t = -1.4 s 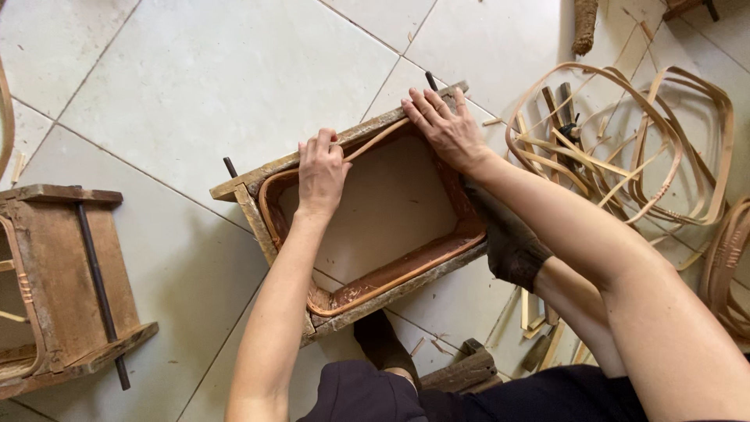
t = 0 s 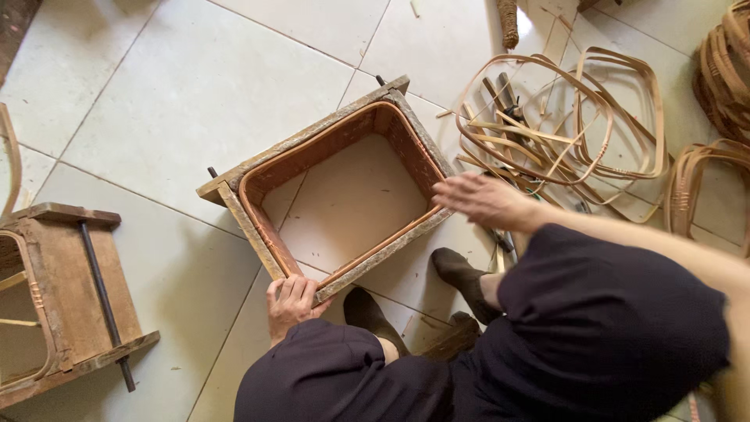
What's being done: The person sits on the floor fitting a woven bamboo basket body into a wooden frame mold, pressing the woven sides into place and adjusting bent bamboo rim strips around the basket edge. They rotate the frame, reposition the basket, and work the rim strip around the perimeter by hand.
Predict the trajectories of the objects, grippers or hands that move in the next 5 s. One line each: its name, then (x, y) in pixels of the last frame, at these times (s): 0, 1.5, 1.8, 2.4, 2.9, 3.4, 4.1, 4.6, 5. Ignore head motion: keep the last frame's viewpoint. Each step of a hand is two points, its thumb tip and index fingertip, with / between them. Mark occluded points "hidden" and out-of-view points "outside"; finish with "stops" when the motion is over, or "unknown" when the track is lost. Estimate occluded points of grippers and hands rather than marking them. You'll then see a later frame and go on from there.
wooden frame mold: (336, 196) (339, 210) (337, 215) (341, 188) stops
reddish bamboo rim hoop: (342, 196) (344, 205) (342, 220) (346, 202) stops
reddish bamboo rim hoop: (534, 120) (534, 120) (534, 120) (533, 97) (352, 166) (346, 170) (344, 188) stops
left hand: (332, 298)/(313, 286) (241, 261)/(235, 250) (243, 275)/(232, 253) (238, 269)/(222, 261) (308, 272)/(300, 262) (319, 302)/(304, 274) (318, 302)/(303, 279) (323, 285)/(306, 270) (326, 275)/(305, 262)
right hand: (469, 218)/(436, 193) (433, 171)/(428, 160) (425, 181)/(420, 172) (489, 169)/(488, 161) (378, 253)/(363, 247) (371, 247)/(358, 238) (441, 199)/(435, 165) (449, 221)/(439, 202) (440, 209)/(449, 203)

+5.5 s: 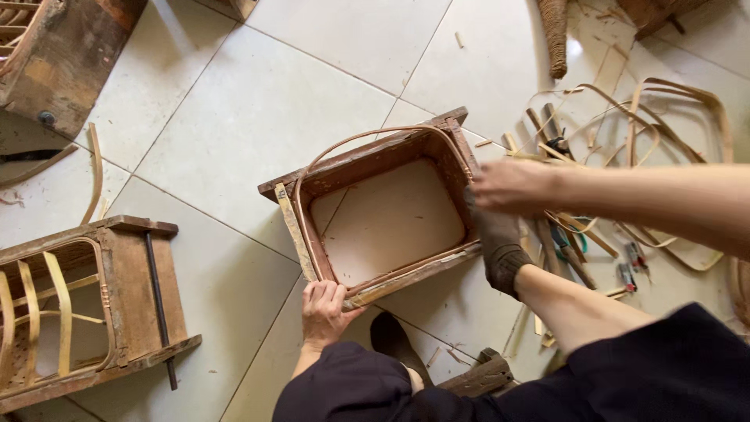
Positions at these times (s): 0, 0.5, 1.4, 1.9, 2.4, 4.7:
left hand: (363, 308)/(343, 291) (316, 247)/(303, 247) (364, 181)/(363, 170) (377, 184)/(368, 180) (379, 167)/(363, 146) (229, 404)/(215, 395)
right hand: (492, 203)/(487, 193) (372, 162)/(355, 154) (396, 171)/(375, 158) (456, 156)/(444, 119) (472, 163)/(451, 140) (435, 101)/(425, 67)

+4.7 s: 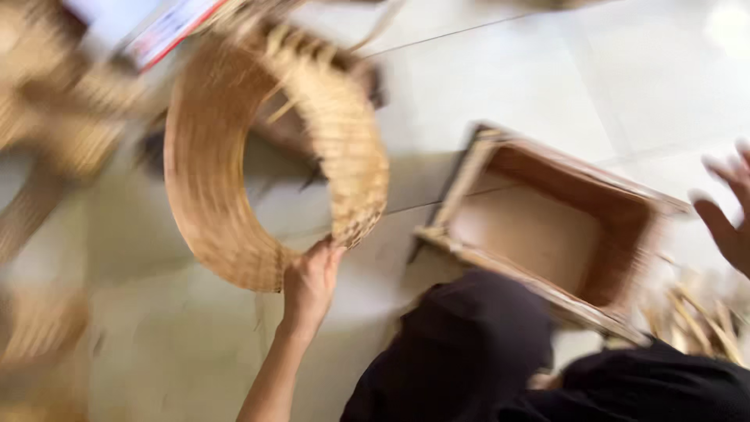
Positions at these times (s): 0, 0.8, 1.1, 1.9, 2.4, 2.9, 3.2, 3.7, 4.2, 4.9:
woven bamboo basket body: (275, 164) (564, 232) (566, 237) (551, 182) (550, 250) (513, 253) (512, 253) (525, 251) (515, 250) (525, 256)
left hand: (340, 250)/(337, 237) (502, 230)/(550, 199) (538, 209)/(562, 186) (414, 93)/(401, 72) (443, 202)/(450, 183) (451, 205)/(439, 207) (476, 218)/(445, 202) (502, 236)/(509, 231) (505, 246)/(510, 242) (488, 202)/(499, 168)
right hand: (688, 196)/(710, 163) (584, 211)/(571, 206) (581, 217)/(576, 212) (580, 196)/(567, 191) (561, 255)/(551, 238) (518, 250)/(517, 250) (505, 246)/(507, 245) (526, 249)/(528, 227) (584, 303)/(598, 282) (572, 266)/(576, 240)

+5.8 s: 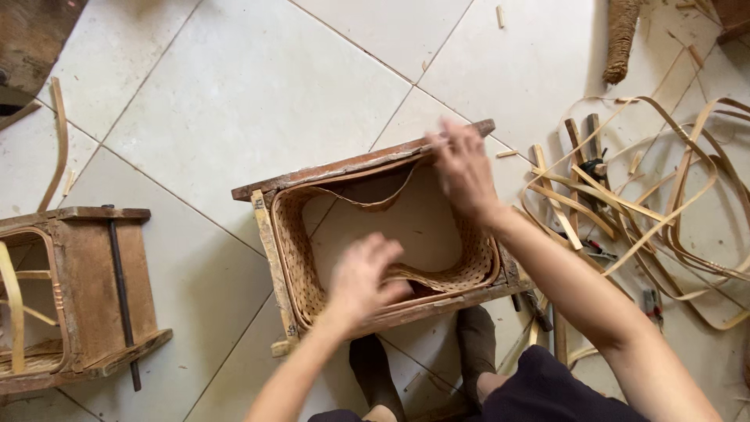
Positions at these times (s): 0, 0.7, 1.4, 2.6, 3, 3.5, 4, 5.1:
left hand: (400, 277)/(389, 238) (411, 325)/(407, 293) (394, 219)/(379, 157) (401, 311)/(404, 277) (396, 302)/(402, 275) (389, 287)/(403, 276) (278, 207)/(263, 202) (275, 205)/(261, 188)
right hand: (442, 163)/(424, 142) (396, 296)/(386, 291) (455, 171)/(460, 125) (425, 301)/(420, 290) (419, 297)/(422, 286) (489, 296)/(486, 281) (376, 188)/(371, 176) (360, 183)/(361, 180)

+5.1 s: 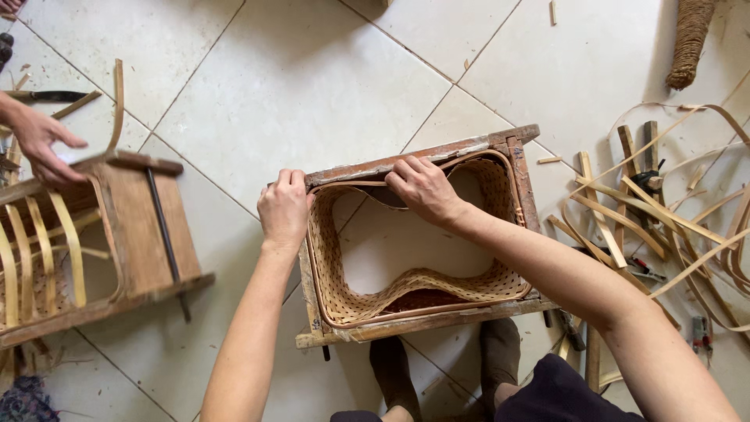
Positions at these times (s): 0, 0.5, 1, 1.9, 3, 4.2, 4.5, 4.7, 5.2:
woven bamboo basket body: (418, 241) (417, 242) (419, 240) (410, 248) (403, 253) (416, 243) stops
pale bamboo rim hoop: (680, 202) (680, 202) (680, 202) (680, 202) (680, 202) (434, 213) (426, 237) stops
left hand: (310, 197)/(298, 181) (302, 194)/(301, 182) (317, 199)/(311, 175) (410, 190)/(397, 158) (411, 348)/(420, 315) (464, 291)/(478, 275) (459, 296)/(464, 286) (454, 297)/(460, 288) (432, 286)/(436, 278)
right hand: (395, 181)/(396, 178) (393, 182)/(394, 179) (393, 190)/(392, 182) (386, 201)/(380, 191) (422, 301)/(410, 293) (622, 179)/(605, 150) (463, 172)/(462, 165) (451, 169)/(453, 164) (482, 169)/(490, 163)

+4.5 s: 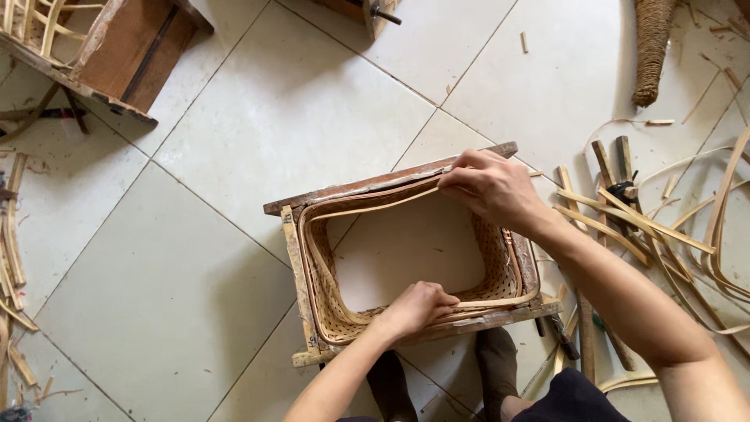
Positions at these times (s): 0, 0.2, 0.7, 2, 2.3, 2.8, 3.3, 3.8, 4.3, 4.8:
left hand: (452, 310)/(456, 300) (447, 310)/(453, 302) (426, 302)/(430, 294) (377, 212)/(379, 223) (378, 231)/(380, 234) (358, 302)/(351, 301) (382, 312)/(404, 314) (379, 207)/(381, 196) (379, 207)/(380, 195) (405, 337)/(404, 326)
right hand: (447, 190)/(446, 183) (437, 187)/(439, 182) (467, 187)/(474, 181) (473, 249)/(466, 227) (423, 304)/(425, 306) (412, 278)/(402, 273) (428, 314)/(419, 314) (413, 200)/(406, 190) (405, 198)/(403, 190) (428, 333)/(426, 321)

